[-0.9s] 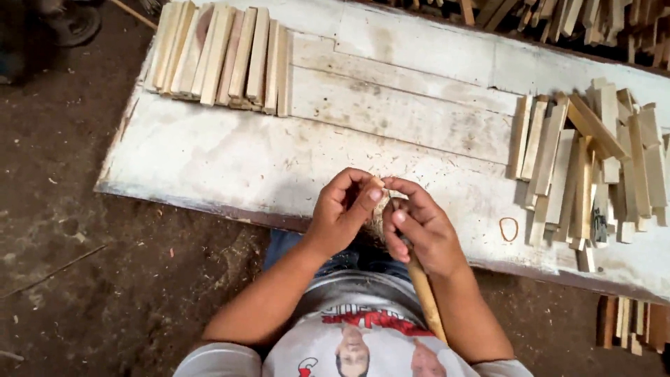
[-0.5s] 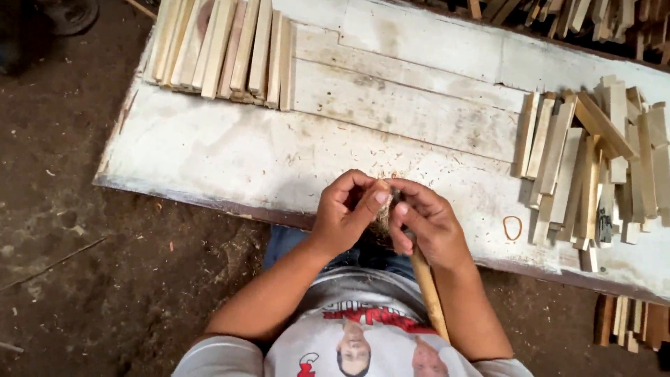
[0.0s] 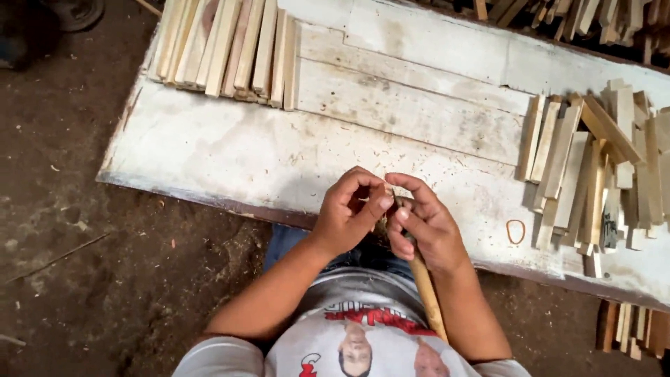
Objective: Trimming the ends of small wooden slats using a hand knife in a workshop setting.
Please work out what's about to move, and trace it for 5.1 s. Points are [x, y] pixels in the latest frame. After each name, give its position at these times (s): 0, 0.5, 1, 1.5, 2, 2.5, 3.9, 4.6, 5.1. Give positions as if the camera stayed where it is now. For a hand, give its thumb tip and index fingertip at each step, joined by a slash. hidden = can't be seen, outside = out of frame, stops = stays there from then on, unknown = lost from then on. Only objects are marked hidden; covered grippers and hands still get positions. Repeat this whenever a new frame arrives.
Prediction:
knife with long wooden handle: [418, 266] [425, 257] [420, 264] [411, 263] [418, 257] [428, 257] [416, 257] [400, 265] [412, 256]
reddish wooden slat: [383, 199] [381, 203] [375, 198] [371, 197] [350, 209] [380, 242] [364, 213] [359, 200] [365, 197]
left hand: [387, 195]/[385, 189] [386, 204]/[379, 197] [365, 182]/[381, 183] [376, 187]/[379, 190] [293, 183]/[316, 209] [394, 214]/[402, 213] [382, 193]/[383, 181] [362, 191]/[359, 194] [370, 194]/[364, 203]
right hand: [400, 212]/[390, 179] [408, 196]/[400, 173] [403, 204]/[394, 181] [390, 208]/[382, 181] [391, 204]/[384, 184] [398, 192]/[400, 156] [395, 196]/[386, 174] [375, 211]/[364, 182] [393, 199]/[380, 175]

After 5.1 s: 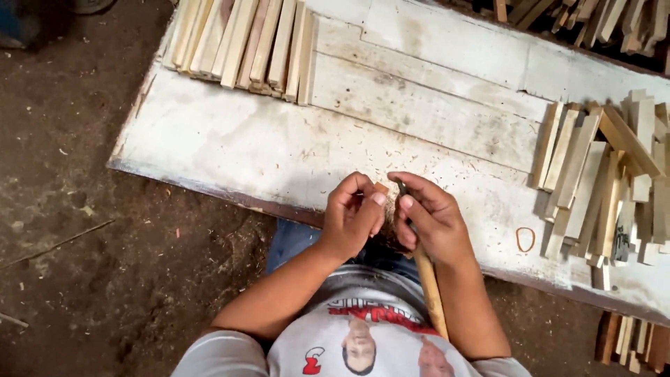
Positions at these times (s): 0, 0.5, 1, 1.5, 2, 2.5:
reddish wooden slat: [378, 197] [377, 191] [377, 194] [378, 189] [375, 193] [368, 179]
left hand: [383, 194]/[377, 204] [373, 185]/[378, 184] [376, 191]/[378, 187] [369, 181]/[384, 187] [362, 180]/[378, 194] [367, 189]/[367, 175]
right hand: [406, 200]/[395, 176] [405, 200]/[396, 172] [390, 206]/[384, 180] [395, 204]/[386, 175] [392, 201]/[382, 177] [376, 173]/[382, 153]

